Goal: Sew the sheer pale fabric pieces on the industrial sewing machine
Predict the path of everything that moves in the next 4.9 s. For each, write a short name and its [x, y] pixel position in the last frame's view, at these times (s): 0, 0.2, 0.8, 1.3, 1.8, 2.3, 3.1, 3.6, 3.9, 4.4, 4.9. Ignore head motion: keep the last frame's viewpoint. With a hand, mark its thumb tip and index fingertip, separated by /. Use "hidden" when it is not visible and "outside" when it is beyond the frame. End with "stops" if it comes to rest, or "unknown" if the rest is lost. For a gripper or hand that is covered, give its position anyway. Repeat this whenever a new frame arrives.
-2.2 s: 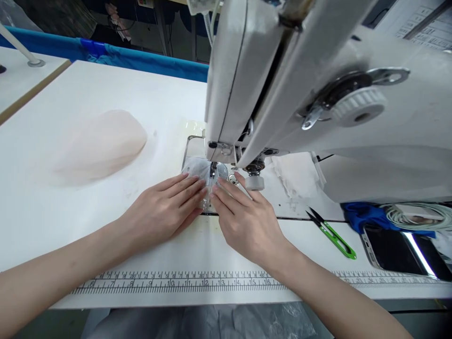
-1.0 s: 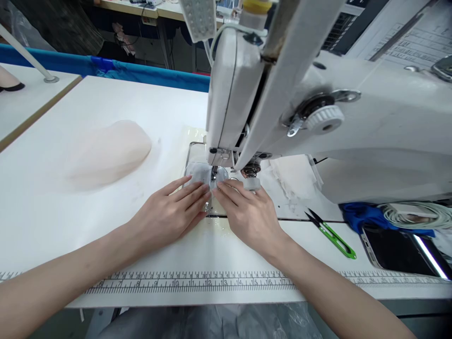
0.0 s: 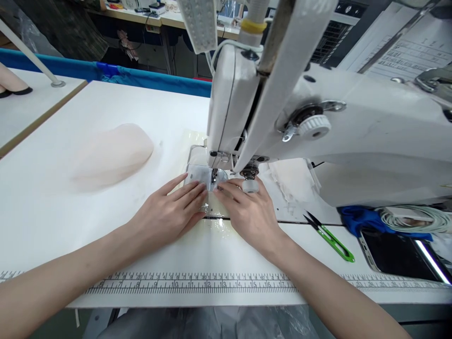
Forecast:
sheer pale fabric piece: [208, 181] [208, 180] [209, 181] [149, 226] [78, 193] [117, 155] hidden hidden hidden hidden hidden
sheer pale fabric piece: hidden hidden hidden hidden hidden hidden hidden [294, 181] [298, 182] [232, 227] [208, 235]
left hand: [204, 210]/[211, 194] [203, 208]/[210, 191] [199, 189]/[203, 176] [154, 189]/[156, 203] [61, 150]/[82, 146] [118, 127]/[121, 127] [203, 233]/[203, 229] [227, 230]/[231, 230] [231, 230]/[234, 227] [232, 234]/[210, 236] [221, 209]/[197, 233]
right hand: [235, 196]/[217, 192] [234, 194]/[216, 190] [233, 193]/[217, 186] [187, 194]/[169, 199] [99, 170]/[111, 180] [143, 139]/[142, 143] [316, 207]/[300, 194] [305, 192]/[288, 180] [315, 183]/[301, 177] [221, 204]/[248, 227] [227, 202]/[224, 221]

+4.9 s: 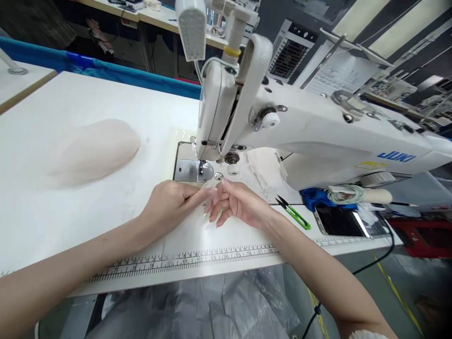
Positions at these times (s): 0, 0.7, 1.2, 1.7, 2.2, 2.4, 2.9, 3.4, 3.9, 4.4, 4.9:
sheer pale fabric piece: [201, 212] [198, 220] [191, 219] [195, 219] [184, 219] [196, 207] [203, 198] [204, 196] [204, 196] [203, 203] [201, 194]
left hand: [211, 190]/[190, 214] [210, 189]/[193, 213] [209, 183]/[185, 210] [214, 199]/[194, 222] [196, 209]/[191, 205] [205, 194]/[189, 195] [197, 191]/[203, 194] [198, 189]/[202, 186] [200, 190]/[197, 191] [200, 195]/[200, 200] [194, 188]/[200, 183]
right hand: [217, 181]/[213, 200] [206, 212]/[212, 212] [213, 225]/[219, 222] [202, 212]/[197, 200] [193, 199]/[198, 202] [201, 190]/[206, 193] [211, 188]/[207, 194] [209, 192]/[206, 190] [213, 189]/[207, 189] [212, 195]/[208, 199] [204, 181]/[203, 186]

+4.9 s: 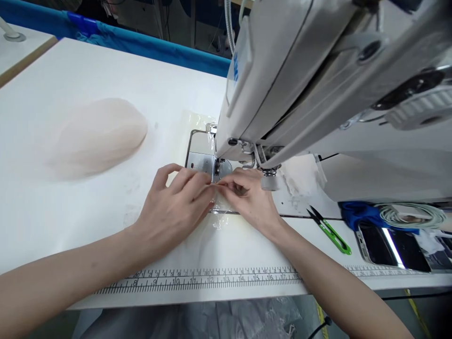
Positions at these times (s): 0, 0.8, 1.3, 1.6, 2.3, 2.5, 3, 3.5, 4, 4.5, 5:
sheer pale fabric piece: [215, 201] [222, 196] [221, 196] [221, 196] [221, 195] [220, 195] [221, 196] [223, 192] stops
left hand: [208, 194]/[216, 188] [211, 198]/[222, 188] [211, 199]/[223, 189] [211, 197]/[223, 187] [212, 198]/[219, 185] [212, 198]/[220, 184] [213, 197]/[221, 184] [213, 196]/[220, 182] stops
right hand: [220, 183]/[218, 189] [234, 179]/[221, 169] [236, 182]/[218, 175] [233, 189]/[218, 182] [235, 187]/[221, 172] [233, 186]/[216, 174] [230, 188]/[214, 174] [234, 188]/[224, 175] [238, 185]/[225, 171] [237, 185]/[225, 171] [236, 185]/[220, 172]

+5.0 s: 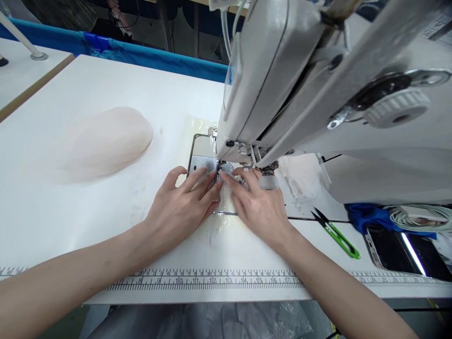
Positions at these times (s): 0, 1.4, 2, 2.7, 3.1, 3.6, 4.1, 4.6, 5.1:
sheer pale fabric piece: [224, 192] [225, 193] [225, 193] [223, 201] [223, 193] [220, 202] [219, 198] [221, 189] [219, 186]
left hand: [215, 194]/[224, 181] [215, 193]/[222, 181] [216, 196]/[222, 182] [200, 214]/[201, 215] [206, 192]/[216, 200] [211, 214]/[221, 209] [209, 217]/[222, 206] [210, 203]/[226, 192] [209, 190]/[217, 188]
right hand: [237, 187]/[222, 174] [239, 187]/[222, 175] [242, 188]/[231, 185] [233, 221]/[231, 206] [244, 195]/[229, 193] [237, 206]/[230, 215] [237, 206]/[226, 210] [237, 194]/[226, 193] [231, 192]/[223, 190]

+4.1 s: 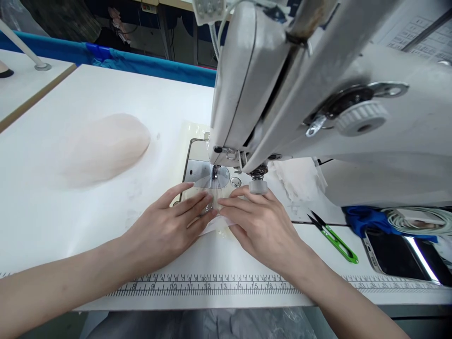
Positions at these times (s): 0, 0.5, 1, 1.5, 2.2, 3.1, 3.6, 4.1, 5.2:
sheer pale fabric piece: [214, 202] [216, 193] [214, 190] [218, 183] [215, 189] [213, 185] [212, 180] [213, 180] [212, 189]
left hand: [203, 222]/[217, 210] [205, 207]/[221, 196] [204, 194]/[212, 192] [215, 184]/[209, 195] [203, 203]/[219, 196] [202, 194]/[213, 190] [201, 187]/[214, 185] [202, 185]/[215, 182] [202, 191]/[212, 186]
right hand: [231, 210]/[221, 214] [231, 198]/[221, 197] [226, 195]/[218, 194] [231, 183]/[226, 182] [225, 201]/[221, 204] [226, 195]/[219, 194] [227, 190]/[218, 187] [228, 188]/[219, 184] [232, 201]/[216, 204]

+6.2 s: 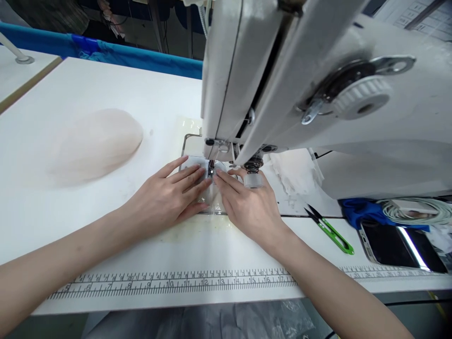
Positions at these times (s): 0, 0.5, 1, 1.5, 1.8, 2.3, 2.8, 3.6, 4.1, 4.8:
sheer pale fabric piece: [211, 188] [212, 187] [209, 188] [208, 188] [207, 187] [208, 184] [207, 179] [208, 178] [207, 176] [200, 184]
left hand: [209, 203]/[212, 180] [207, 200]/[212, 179] [197, 203]/[207, 194] [194, 207]/[210, 196] [195, 205]/[208, 194] [195, 206]/[208, 193] [200, 207]/[205, 190] [208, 201]/[208, 173] [201, 185]/[199, 168] [189, 184]/[184, 181]
right hand: [229, 188]/[218, 186] [229, 188]/[217, 182] [209, 216]/[215, 196] [220, 205]/[212, 204] [221, 203]/[214, 203] [220, 200]/[211, 196] [214, 202]/[211, 193] [217, 189]/[215, 178] [230, 187]/[216, 180] [245, 189]/[225, 195]

